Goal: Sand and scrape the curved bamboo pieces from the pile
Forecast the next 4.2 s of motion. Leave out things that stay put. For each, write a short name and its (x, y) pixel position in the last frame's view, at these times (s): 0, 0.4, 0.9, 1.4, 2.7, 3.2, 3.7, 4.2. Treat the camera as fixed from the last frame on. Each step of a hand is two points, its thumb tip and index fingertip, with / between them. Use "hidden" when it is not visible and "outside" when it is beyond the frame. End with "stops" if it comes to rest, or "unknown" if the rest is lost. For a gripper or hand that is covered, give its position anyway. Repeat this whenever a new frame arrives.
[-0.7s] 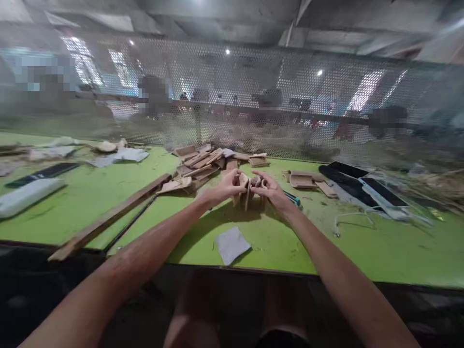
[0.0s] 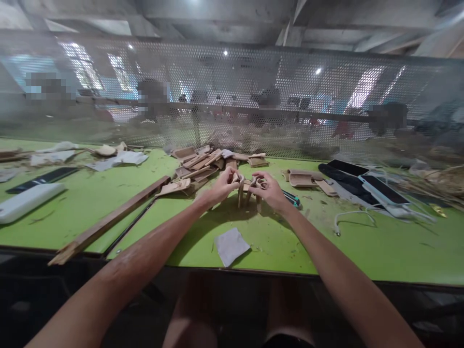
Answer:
left hand: (241, 184)/(238, 177) (241, 185)/(241, 181) (242, 178)/(239, 176) (242, 185)/(245, 173) (246, 192)/(246, 180) (245, 177)/(237, 177) (236, 178)/(238, 174) (233, 177)/(235, 176)
right hand: (248, 188)/(252, 177) (250, 190)/(252, 177) (253, 179)/(255, 176) (263, 172)/(256, 173) (253, 177)/(252, 178) (244, 193)/(247, 173) stops

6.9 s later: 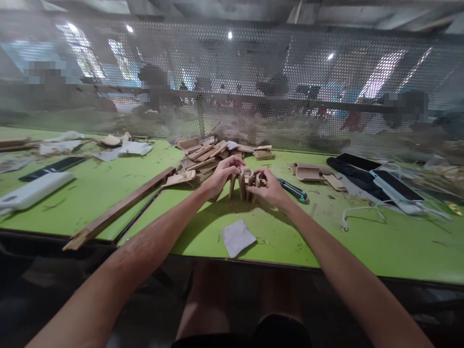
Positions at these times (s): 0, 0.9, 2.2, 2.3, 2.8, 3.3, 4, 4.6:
left hand: (241, 172)/(243, 165) (240, 161)/(244, 173) unknown

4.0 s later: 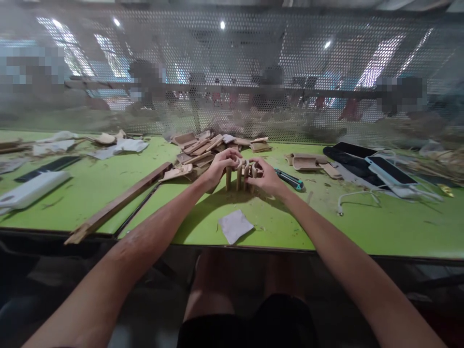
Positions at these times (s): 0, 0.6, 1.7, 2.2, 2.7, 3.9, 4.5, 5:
short curved bamboo piece: (183, 139) (183, 139) (183, 139) (183, 139) (183, 139) (185, 139) (183, 128) (186, 137)
left hand: (237, 165)/(240, 158) (238, 162)/(240, 157) (204, 121)/(204, 136) unknown
right hand: (245, 180)/(246, 162) (244, 180)/(246, 161) (288, 151)/(289, 148) (287, 157)/(289, 151) (282, 159)/(283, 151) (277, 161)/(277, 154) stops

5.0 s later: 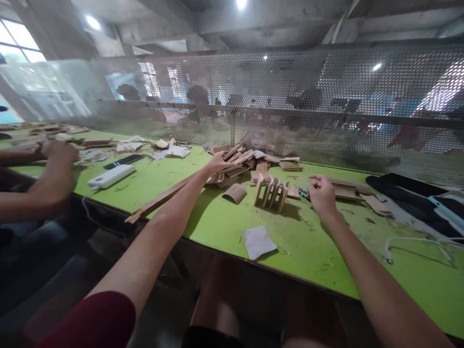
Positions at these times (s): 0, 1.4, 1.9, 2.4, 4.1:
left hand: (237, 165)/(232, 155) (228, 157)/(232, 155) (229, 158)/(231, 158) (228, 153)/(226, 155) unknown
right hand: (308, 185)/(309, 179) (304, 187)/(304, 181) (301, 188)/(302, 182) (301, 187)/(301, 180) (296, 186)/(297, 188)

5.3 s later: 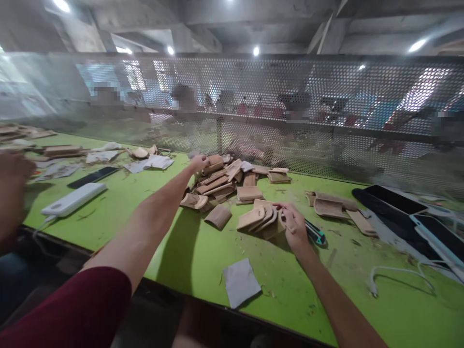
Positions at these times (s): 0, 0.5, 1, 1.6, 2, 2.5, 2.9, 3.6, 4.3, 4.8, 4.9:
bunch of curved bamboo pieces: (262, 218) (258, 215) (254, 217) (257, 214) (255, 214) (254, 220) (254, 222) (250, 224) stops
left hand: (209, 159)/(207, 156) (254, 221)/(262, 192) (255, 221)/(260, 201) (248, 227)/(262, 199) (252, 226)/(252, 206) (252, 238)/(255, 209) (251, 234)/(249, 209) (244, 218)/(246, 210) (250, 232)/(256, 206) (248, 231)/(254, 209) (247, 232)/(254, 210)
right hand: (282, 209)/(272, 208) (273, 206)/(263, 205) (261, 214)/(264, 193) (258, 221)/(260, 198) (251, 221)/(258, 207) (252, 226)/(258, 206) (252, 231)/(258, 203) (249, 228)/(255, 209) stops

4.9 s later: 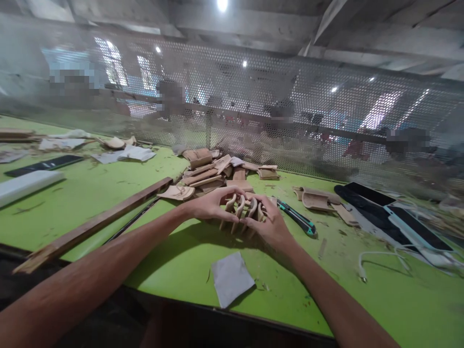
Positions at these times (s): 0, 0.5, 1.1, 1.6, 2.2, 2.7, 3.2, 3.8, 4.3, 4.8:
left hand: (240, 222)/(246, 200) (239, 224)/(246, 201) (241, 222)/(251, 200) (239, 222)/(251, 195) (232, 214)/(231, 195) (231, 217)/(230, 196) (234, 216)/(236, 196) (236, 221)/(236, 200) (234, 220)/(234, 200) (233, 221)/(232, 198)

